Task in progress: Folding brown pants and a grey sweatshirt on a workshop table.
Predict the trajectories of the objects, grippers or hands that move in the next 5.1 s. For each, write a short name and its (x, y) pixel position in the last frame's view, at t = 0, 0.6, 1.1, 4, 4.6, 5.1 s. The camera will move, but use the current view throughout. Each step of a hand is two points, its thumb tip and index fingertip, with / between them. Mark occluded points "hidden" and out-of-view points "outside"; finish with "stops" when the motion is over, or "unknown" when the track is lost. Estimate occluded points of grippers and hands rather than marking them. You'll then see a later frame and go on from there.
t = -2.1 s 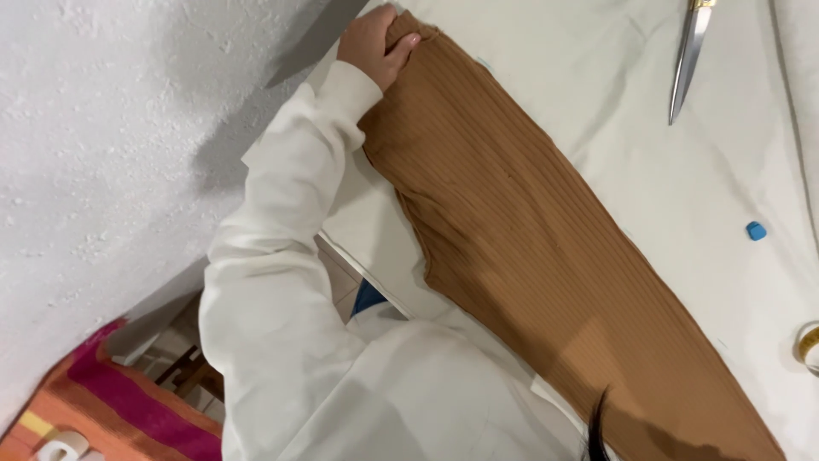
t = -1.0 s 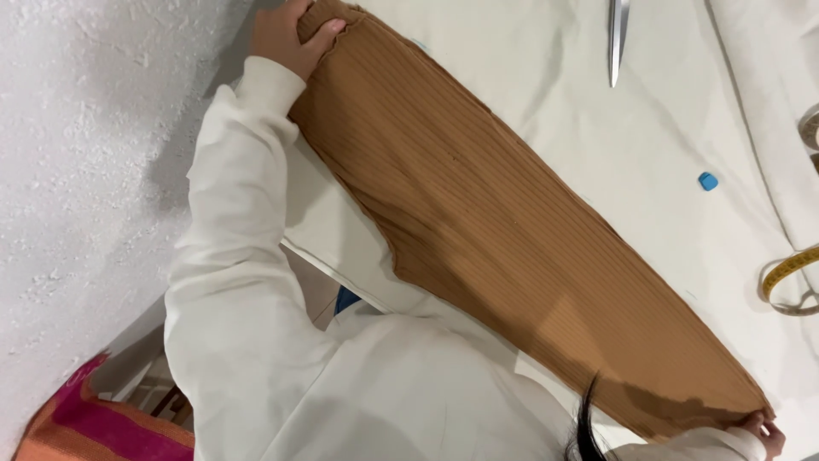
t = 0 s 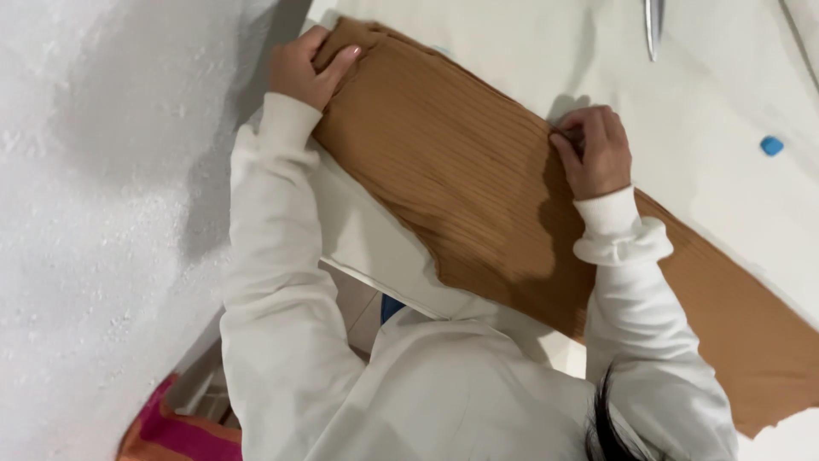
brown ribbed pants: (544, 230) (544, 234) (515, 234) (575, 228) (620, 296) (683, 336)
left hand: (355, 53)/(331, 57) (333, 104)/(332, 87) (385, 66)/(350, 53) (434, 280)/(437, 274) (424, 269)/(425, 268) (450, 278)/(437, 275)
right hand: (552, 143)/(568, 130) (563, 141)/(576, 133) (477, 109)/(484, 92) unknown

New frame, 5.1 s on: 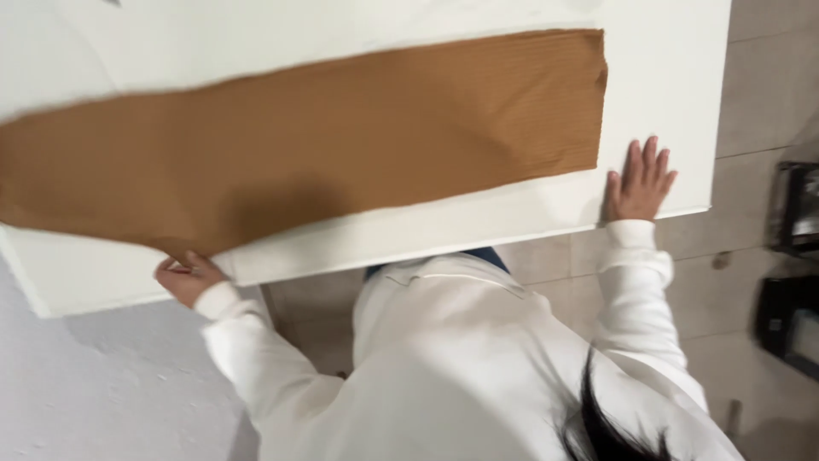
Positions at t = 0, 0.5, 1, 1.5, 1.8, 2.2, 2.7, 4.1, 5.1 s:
brown ribbed pants: (307, 141) (514, 120) (514, 120) (514, 120) (514, 120) (514, 120) (479, 119) (547, 111) (529, 112)
left hand: (193, 250)/(184, 255) (392, 202)/(393, 196) (619, 182)/(619, 170) (631, 182)/(592, 190) (626, 154)/(600, 181) (624, 156)/(603, 183) (563, 149)/(552, 173) (596, 158)/(589, 162) (596, 159)/(591, 164)
right hand: (618, 170)/(645, 138) (730, 191)/(721, 195) (794, 90)/(777, 91) (689, 37)/(677, 26) (635, 0)/(611, 2) (662, 21)/(634, 4) (560, 66)/(536, 40) (608, 34)/(606, 33) (612, 35)/(612, 34)

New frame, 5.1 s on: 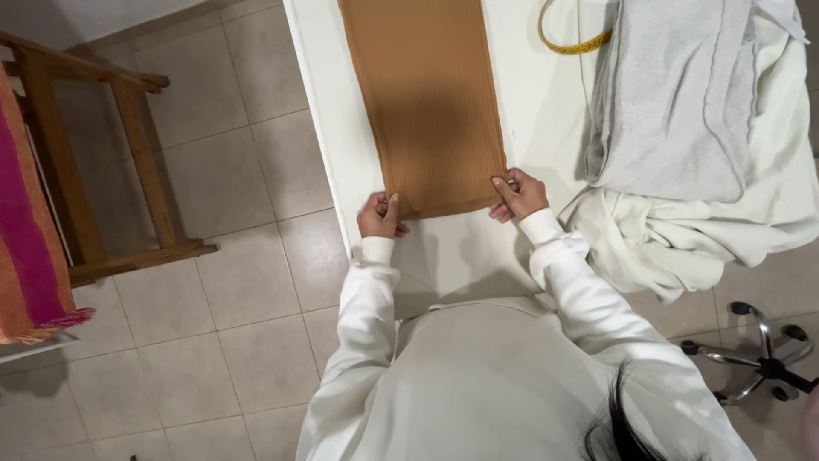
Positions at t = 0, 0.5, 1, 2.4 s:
brown ribbed pants: (422, 77) (424, 95) (434, 125) (413, 129)
left hand: (396, 195)/(392, 198) (394, 197)/(393, 200) (394, 199)/(394, 203) (260, 274)/(268, 265)
right hand: (496, 179)/(498, 185) (495, 180)/(498, 183) (503, 183)/(503, 192) (363, 216)/(356, 206)

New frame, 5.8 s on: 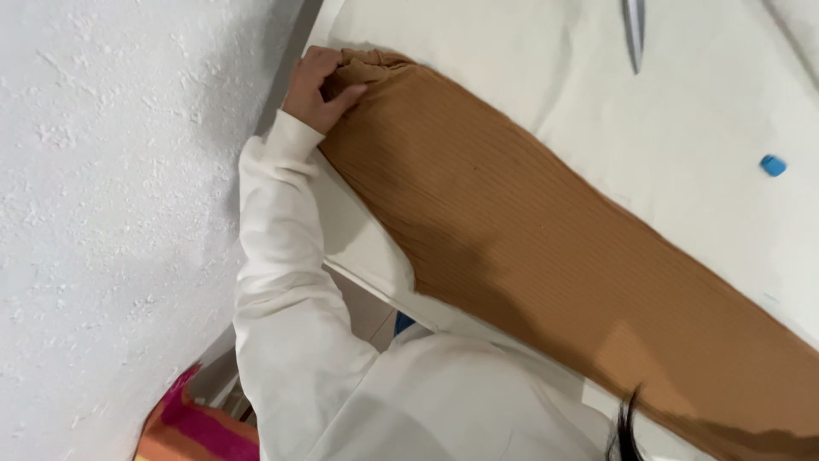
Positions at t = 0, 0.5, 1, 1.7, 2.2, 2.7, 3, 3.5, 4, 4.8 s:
brown ribbed pants: (563, 262) (543, 261) (583, 248) (583, 251) (581, 244) (579, 238) (575, 227) (580, 242) (550, 243) (539, 257)
left hand: (360, 90)/(344, 59) (315, 91)/(315, 76) (392, 68)/(375, 30) (341, 62)/(344, 48) (296, 103)/(281, 85) (345, 124)/(339, 108) (330, 131)/(318, 112) (399, 206)/(398, 192) (401, 243)/(393, 219) (380, 229)/(359, 209)

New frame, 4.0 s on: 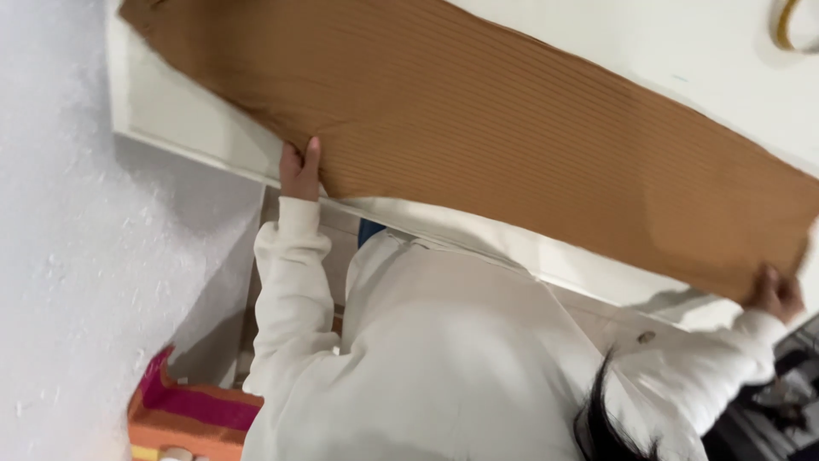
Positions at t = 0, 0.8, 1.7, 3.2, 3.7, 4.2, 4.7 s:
brown ribbed pants: (486, 128) (470, 146) (491, 168) (495, 141) (495, 141) (475, 133) (519, 114)
left hand: (315, 142)/(303, 123) (289, 135)/(263, 120) (716, 169)/(744, 138) (327, 27)/outside (295, 12)/outside outside (171, 21)/(154, 1)
right hand: (768, 267)/(767, 271) (758, 256)/(764, 258) (758, 262)/(766, 255) (770, 206)/(815, 185) (733, 187)/(782, 159) (384, 24)/outside outside

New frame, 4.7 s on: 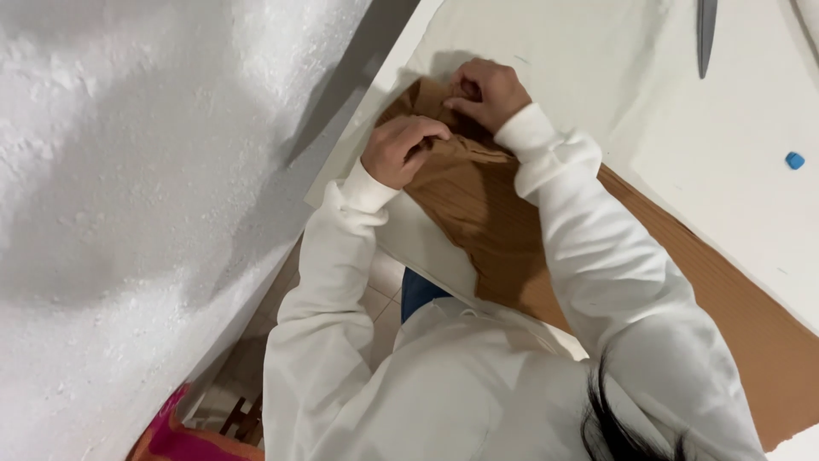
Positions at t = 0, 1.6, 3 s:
brown ribbed pants: (614, 243) (621, 205) (600, 248)
left hand: (429, 140)/(439, 132) (407, 135)/(370, 114) (452, 143)/(416, 108)

